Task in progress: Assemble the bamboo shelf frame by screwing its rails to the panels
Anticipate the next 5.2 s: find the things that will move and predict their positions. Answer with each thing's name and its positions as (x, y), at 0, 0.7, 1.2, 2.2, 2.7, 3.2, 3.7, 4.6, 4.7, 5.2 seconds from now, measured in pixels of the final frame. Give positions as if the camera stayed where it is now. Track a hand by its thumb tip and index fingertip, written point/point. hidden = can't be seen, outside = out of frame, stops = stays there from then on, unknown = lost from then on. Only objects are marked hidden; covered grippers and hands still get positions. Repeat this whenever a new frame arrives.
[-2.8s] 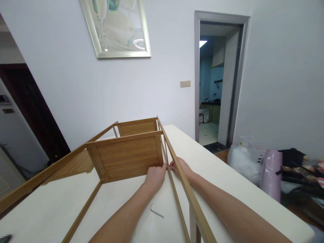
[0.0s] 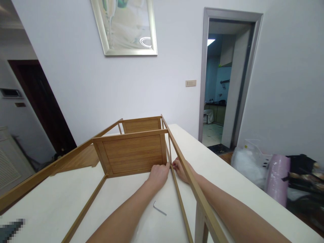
right hand: (176, 166)/(173, 167) (175, 168)/(172, 167) (175, 167)/(173, 168) (173, 163)/(174, 167) (172, 159)/(174, 168) (172, 163)/(172, 164) (172, 158)/(175, 165) (173, 160)/(175, 165) (172, 162)/(174, 164) (172, 161)/(174, 161)

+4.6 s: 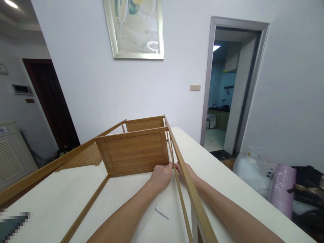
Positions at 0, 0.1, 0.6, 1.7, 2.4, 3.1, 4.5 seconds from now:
left hand: (167, 170)/(170, 168) (167, 170)/(170, 168) (167, 170)/(170, 168) (167, 171)/(170, 168) (167, 171)/(170, 168) (169, 168)/(171, 167) (136, 128)/(133, 138)

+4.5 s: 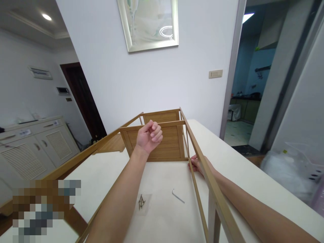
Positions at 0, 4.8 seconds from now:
left hand: (153, 120)/(151, 129) (187, 155)/(186, 158)

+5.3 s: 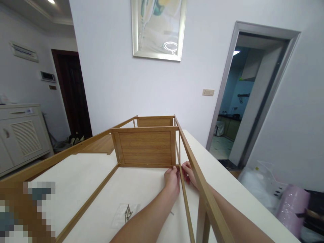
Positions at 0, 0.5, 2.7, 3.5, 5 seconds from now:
silver L-shaped hex key: (172, 213) (172, 213) (174, 204) (184, 172) (185, 173)
right hand: (182, 163)/(183, 169) (181, 163)/(183, 171) (176, 208)/(178, 196) (188, 174)/(182, 166) (186, 167)/(190, 168)

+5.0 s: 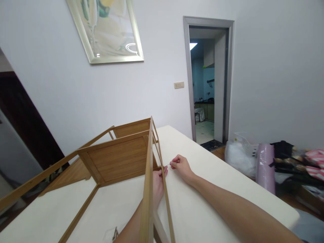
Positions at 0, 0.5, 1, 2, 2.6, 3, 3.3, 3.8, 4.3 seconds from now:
bamboo shelf frame with panels: (118, 160) (127, 158) (128, 157) (123, 158) stops
left hand: (166, 167)/(165, 164) (164, 161)/(160, 164) (160, 163)/(159, 165) (160, 166)/(159, 165) (162, 167)/(160, 165) (162, 167)/(161, 165) (162, 167)/(161, 164) (160, 165)/(160, 164) (159, 165)/(160, 164)

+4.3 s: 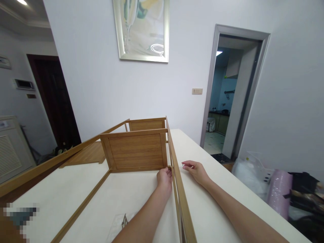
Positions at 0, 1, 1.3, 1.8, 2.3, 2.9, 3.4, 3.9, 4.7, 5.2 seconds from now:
right hand: (183, 166)/(182, 164) (184, 166)/(184, 172) (184, 167)/(185, 173) (181, 168)/(181, 169) (183, 171)/(181, 168) (182, 166)/(182, 170) (181, 163)/(184, 170) (181, 163)/(183, 168) (184, 167)/(183, 164) (185, 165)/(181, 162)

